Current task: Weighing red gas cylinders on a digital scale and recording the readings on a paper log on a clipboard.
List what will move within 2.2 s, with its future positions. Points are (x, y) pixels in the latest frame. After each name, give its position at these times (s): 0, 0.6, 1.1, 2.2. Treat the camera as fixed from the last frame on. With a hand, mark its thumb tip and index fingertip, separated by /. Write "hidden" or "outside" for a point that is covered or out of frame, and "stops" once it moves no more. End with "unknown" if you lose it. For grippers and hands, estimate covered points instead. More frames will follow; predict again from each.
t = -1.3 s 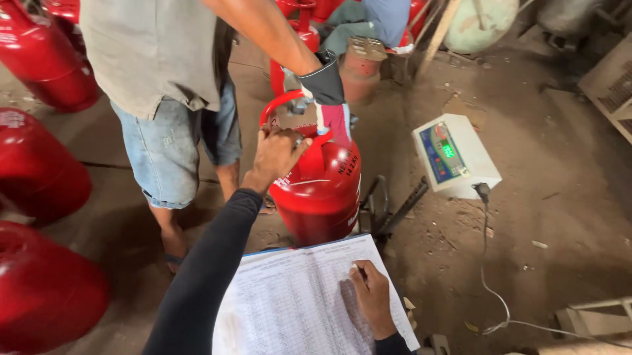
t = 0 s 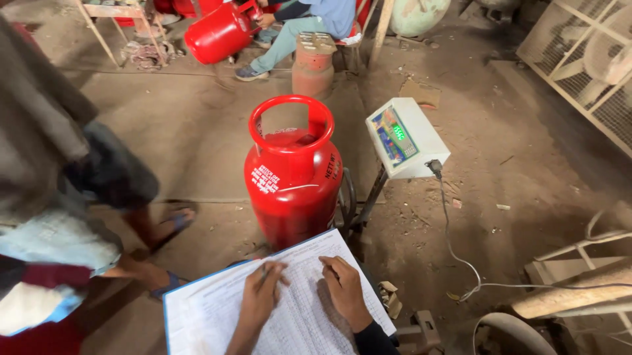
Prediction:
dark pen: (265, 276) (264, 297) (270, 289) (341, 335)
small white chalk piece: hidden (322, 194) (310, 162) (303, 329)
left hand: (275, 264)/(285, 266) (278, 284)/(279, 284) (283, 282)/(283, 279) (298, 302)/(316, 301)
right hand: (326, 268)/(321, 259) (322, 196)/(322, 191) (315, 172)/(316, 170) (326, 327)/(328, 328)

